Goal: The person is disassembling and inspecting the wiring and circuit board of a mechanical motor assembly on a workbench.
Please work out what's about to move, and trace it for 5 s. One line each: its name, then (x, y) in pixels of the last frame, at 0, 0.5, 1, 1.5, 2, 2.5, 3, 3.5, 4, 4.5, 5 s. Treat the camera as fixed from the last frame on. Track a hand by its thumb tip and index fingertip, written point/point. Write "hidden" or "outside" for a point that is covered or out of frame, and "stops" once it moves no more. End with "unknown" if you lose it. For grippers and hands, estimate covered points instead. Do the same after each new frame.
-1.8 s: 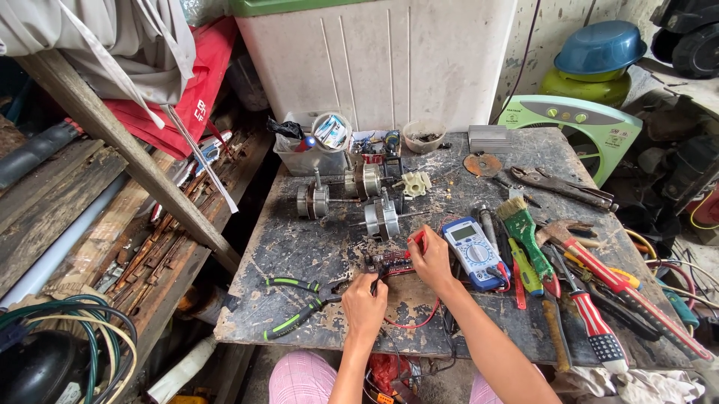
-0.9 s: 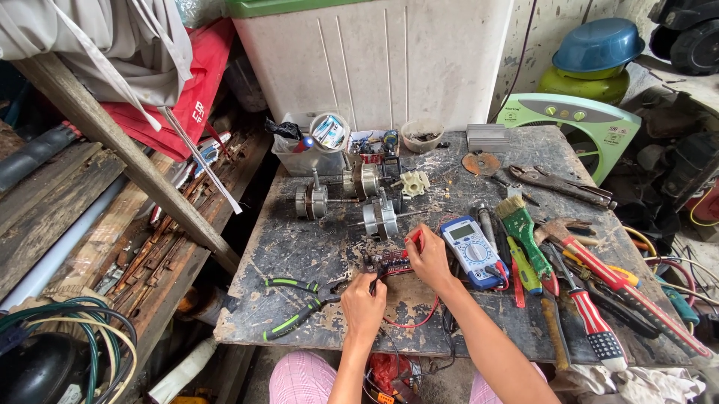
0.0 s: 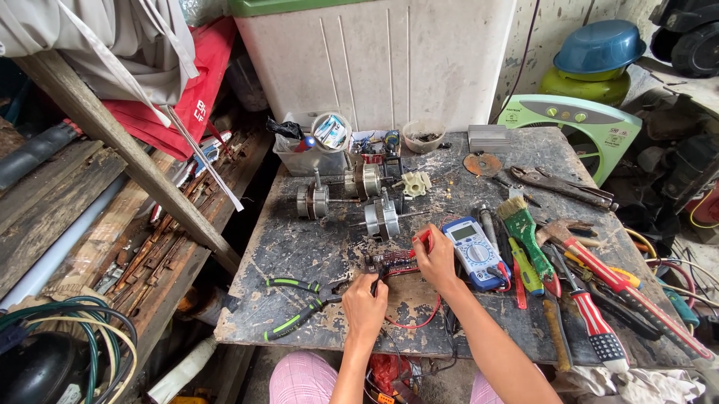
red multimeter probe: (420, 239) (423, 238) (429, 238) (424, 239) (421, 241) (412, 249) (408, 243) (437, 201) (631, 67) (701, 32) outside
black multimeter probe: (377, 278) (377, 279) (377, 280) (377, 280) (373, 280) (379, 280) (377, 257) (361, 253) (334, 222) (417, 174) (486, 145)
left hand: (377, 283)/(377, 275) (377, 283)/(377, 275) (377, 283)/(376, 275) (378, 283)/(377, 276) (375, 279)/(375, 271) (381, 283)/(381, 277) (374, 270)/(371, 258) (366, 261)/(362, 244) (337, 231)/(337, 219) (425, 187)/(422, 175) (508, 220)/(493, 210)
right hand: (416, 240)/(416, 239) (415, 241)/(416, 241) (414, 242)/(416, 241) (416, 242)/(418, 243) (414, 241)/(414, 238) (411, 250)/(408, 250) (410, 252)/(405, 241) (440, 231)/(436, 213) (499, 155)/(492, 135) (446, 166)/(437, 173) (488, 120)/(476, 120)

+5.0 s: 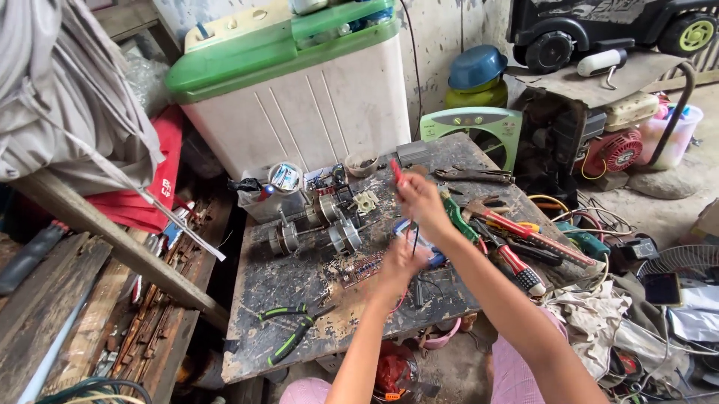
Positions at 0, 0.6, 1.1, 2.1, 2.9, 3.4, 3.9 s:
red multimeter probe: (397, 173) (440, 215) (430, 246) (444, 183) (415, 190) stops
blue digital multimeter: (420, 244) (420, 244) (433, 246) (446, 193) (423, 193) stops
small red-handled brush: (418, 288) (418, 288) (418, 288) (418, 288) (418, 288) (421, 252) (420, 262)
left hand: (428, 254)/(419, 246) (382, 284)/(386, 281) (379, 286)/(377, 272) (419, 194)/(421, 216) (360, 280)/(348, 266) (352, 284)/(338, 268) (354, 294)/(336, 275)
right hand: (402, 180)/(393, 180) (438, 232)/(446, 232) (433, 268)/(440, 242) (437, 215)/(443, 207) (406, 249)/(418, 241) (428, 267)/(413, 258) (430, 273)/(419, 265)

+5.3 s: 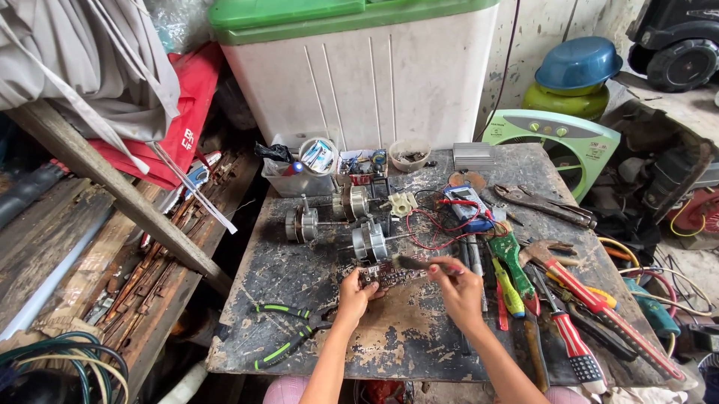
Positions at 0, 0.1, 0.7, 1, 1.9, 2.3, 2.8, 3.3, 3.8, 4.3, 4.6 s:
small red-handled brush: (425, 265) (419, 267) (423, 264) (443, 257) (464, 257) (471, 260) (473, 258) (460, 260) stops
right hand: (432, 264)/(429, 259) (422, 271)/(420, 264) (431, 268)/(428, 264) (443, 262)/(440, 257) (454, 264)/(451, 253) (451, 265)/(446, 263) (453, 260)/(450, 256) (444, 269)/(438, 262) (437, 268)/(434, 265) (441, 266)/(436, 265) (432, 271)/(429, 267)

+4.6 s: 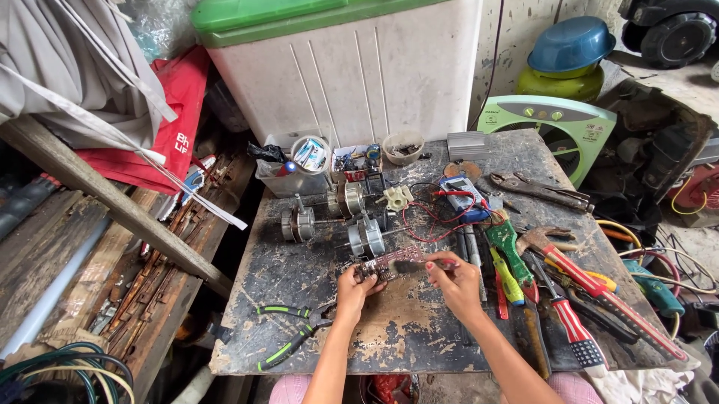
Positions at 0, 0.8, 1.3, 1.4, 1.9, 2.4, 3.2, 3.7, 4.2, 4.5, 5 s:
small red-handled brush: (426, 265) (424, 265) (415, 273) (407, 274) (414, 274) (392, 288) (419, 260) (402, 274) (415, 261) (414, 262) (432, 251)
left hand: (373, 275)/(369, 266) (371, 275)/(367, 266) (367, 277)/(367, 263) (366, 277)/(367, 264) (367, 280)/(367, 262) (357, 266)/(365, 265) (372, 270)/(371, 262) (375, 273)/(372, 262) stops
right hand: (428, 264)/(425, 259) (425, 264)/(422, 261) (415, 271)/(412, 270) (412, 275)/(408, 271) (415, 272)/(412, 270) (397, 293)/(391, 287) (421, 265)/(418, 262) (406, 276)/(402, 272) (416, 266)/(414, 259) (414, 265)/(410, 259) (435, 255)/(432, 248)

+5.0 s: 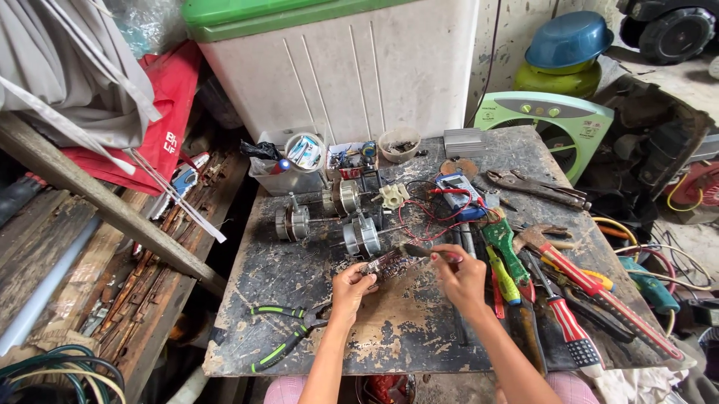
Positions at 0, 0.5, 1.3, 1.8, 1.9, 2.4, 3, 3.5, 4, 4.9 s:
small red-handled brush: (430, 252) (405, 274) (439, 255) (439, 256) (443, 252) (446, 253) (445, 256) (457, 238) (433, 254) (442, 254)
right hand: (433, 257)/(430, 249) (409, 279)/(404, 274) (439, 256)/(438, 250) (440, 257)/(437, 252) (447, 250)/(444, 247) (452, 252)/(448, 250) (460, 245)/(457, 245) (486, 238)/(484, 237) (437, 251)/(437, 247) (448, 259)/(442, 254)

